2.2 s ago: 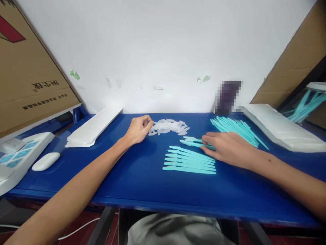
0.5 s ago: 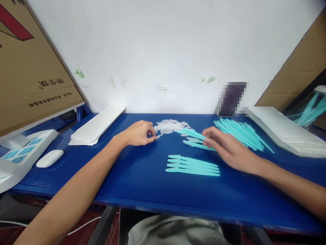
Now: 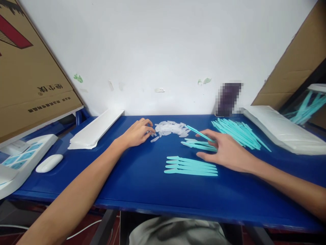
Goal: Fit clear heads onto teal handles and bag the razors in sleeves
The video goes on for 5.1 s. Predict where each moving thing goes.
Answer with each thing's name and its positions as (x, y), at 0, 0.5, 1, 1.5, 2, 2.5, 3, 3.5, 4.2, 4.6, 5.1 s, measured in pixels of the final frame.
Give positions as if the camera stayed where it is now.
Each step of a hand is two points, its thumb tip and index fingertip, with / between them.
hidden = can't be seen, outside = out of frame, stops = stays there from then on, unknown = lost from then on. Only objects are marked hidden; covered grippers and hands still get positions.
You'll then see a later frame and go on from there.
pair of teal razor handles: (198, 137) (201, 136) (202, 136) (202, 136) (201, 138) (201, 137) (203, 134) (197, 140) (196, 141) (194, 145) (188, 148)
pair of clear razor heads: (155, 139) (156, 140) (160, 142) (161, 139) (161, 138) (161, 139) (161, 139) (163, 142) (165, 140) (170, 144) (174, 146)
left hand: (152, 133)/(155, 134) (153, 140)/(160, 139) (157, 143)/(164, 142) (156, 144)/(159, 142) (158, 139)/(165, 141) (158, 142)/(159, 142) (159, 141)/(157, 141) (162, 144)/(160, 144) (163, 142)/(163, 140) (167, 145)/(169, 144) (171, 147)/(173, 147)

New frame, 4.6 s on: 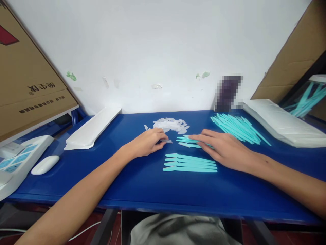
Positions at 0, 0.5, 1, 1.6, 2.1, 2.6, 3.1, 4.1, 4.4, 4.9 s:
pair of teal razor handles: (190, 160) (190, 160) (190, 160) (190, 160) (190, 160) (190, 160) (190, 160) (191, 154) (194, 158) (195, 136)
pair of clear razor heads: (169, 141) (173, 143) (174, 143) (178, 137) (181, 137) (188, 137) stops
left hand: (166, 142)/(168, 142) (170, 144)/(172, 144) (170, 144)/(174, 143) (180, 138)/(177, 136) (181, 137)/(179, 133) (146, 122)/(143, 129) (148, 127)/(150, 125) (142, 129)/(148, 128) (143, 131)/(144, 132) (146, 136)/(152, 130)
right hand: (200, 144)/(188, 137) (199, 147)/(185, 141) (199, 146)/(186, 141) (199, 144)/(184, 136) (199, 142)/(186, 135) (201, 143)/(198, 141) (196, 156)/(190, 154) (198, 155)/(195, 154) (200, 159)/(204, 161) (200, 140)/(197, 141)

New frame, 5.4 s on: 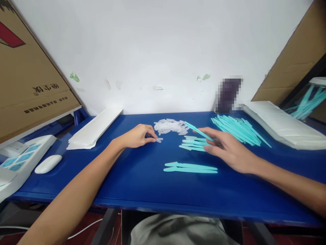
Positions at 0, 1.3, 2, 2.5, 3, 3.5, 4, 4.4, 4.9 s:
pair of teal razor handles: (203, 134) (197, 140) (196, 144) (189, 151) (188, 150) (192, 148) (200, 144) stops
pair of clear razor heads: (159, 140) (171, 148) (173, 147) (176, 151) (179, 148) (181, 145) (187, 143) stops
left hand: (157, 141)/(158, 141) (169, 152)/(171, 152) (172, 149)/(172, 147) (175, 152)/(174, 150) (178, 149)/(176, 149) (181, 146)/(172, 150) (158, 128)/(154, 135) (158, 132)/(160, 133) (157, 134)/(160, 135)
right hand: (200, 145)/(193, 132) (200, 143)/(202, 148) (199, 149)/(193, 145) (199, 155)/(190, 151) (197, 154)/(187, 148) (196, 154)/(182, 146) (204, 141)/(203, 141) (201, 146)/(199, 144) (195, 169)/(193, 168)

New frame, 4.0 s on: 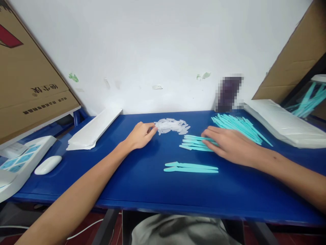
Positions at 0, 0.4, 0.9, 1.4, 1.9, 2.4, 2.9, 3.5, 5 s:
pair of teal razor handles: (191, 168) (191, 168) (189, 167) (191, 164) (192, 146) (199, 134) (201, 131) (198, 138) (190, 158)
pair of clear razor heads: hidden hidden hidden hidden (164, 135) (169, 139) (166, 145) (163, 143) (170, 157)
left hand: (158, 128)/(153, 135) (157, 132)/(160, 133) (156, 134)/(160, 135) (156, 132)/(160, 132) (160, 137)/(164, 139) (166, 145)/(170, 145) (162, 139)/(173, 142) (161, 139)/(165, 139) (167, 159)/(172, 159)
right hand: (204, 141)/(203, 140) (201, 145)/(199, 144) (195, 169)/(193, 168) (199, 163)/(204, 169) (199, 150)/(194, 149) (197, 152)/(194, 137) (203, 135)/(205, 143) (201, 139)/(211, 149) (203, 160)/(189, 156)

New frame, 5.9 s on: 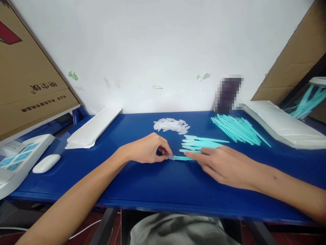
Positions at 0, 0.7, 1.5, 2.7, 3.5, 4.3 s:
pair of teal razor handles: (188, 159) (192, 152) (198, 147) hidden hidden hidden
bunch of teal razors with clear heads: (194, 150) (195, 150) (196, 151) (197, 147) (185, 132) (180, 107)
pair of clear razor heads: (171, 157) (178, 149) (186, 145) hidden hidden hidden
long white sleeve bag: (94, 127) (94, 127) (94, 127) (95, 103) (140, 116) (149, 122)
left hand: (166, 159)/(173, 160) (179, 152)/(172, 155) (167, 133)/(157, 141) (105, 95)/(97, 88) (154, 119)/(159, 112) (156, 117)/(171, 115)
right hand: (203, 162)/(186, 155) (201, 156)/(184, 150) (204, 147)/(205, 148) (203, 149)/(197, 144) (188, 135)/(192, 135) (186, 112)/(186, 112)

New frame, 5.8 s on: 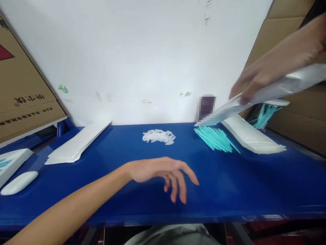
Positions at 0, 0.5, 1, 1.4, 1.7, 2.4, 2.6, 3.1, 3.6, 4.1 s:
long white sleeve bag: hidden hidden (246, 131) (245, 132) (244, 133) (240, 134) stops
pile of teal razor handles: (215, 138) (215, 138) (215, 138) (215, 138) (215, 138) (215, 138) (212, 138) (211, 138) (205, 137) (203, 137)
left hand: (182, 157)/(197, 183) (119, 121)/(122, 126) unknown

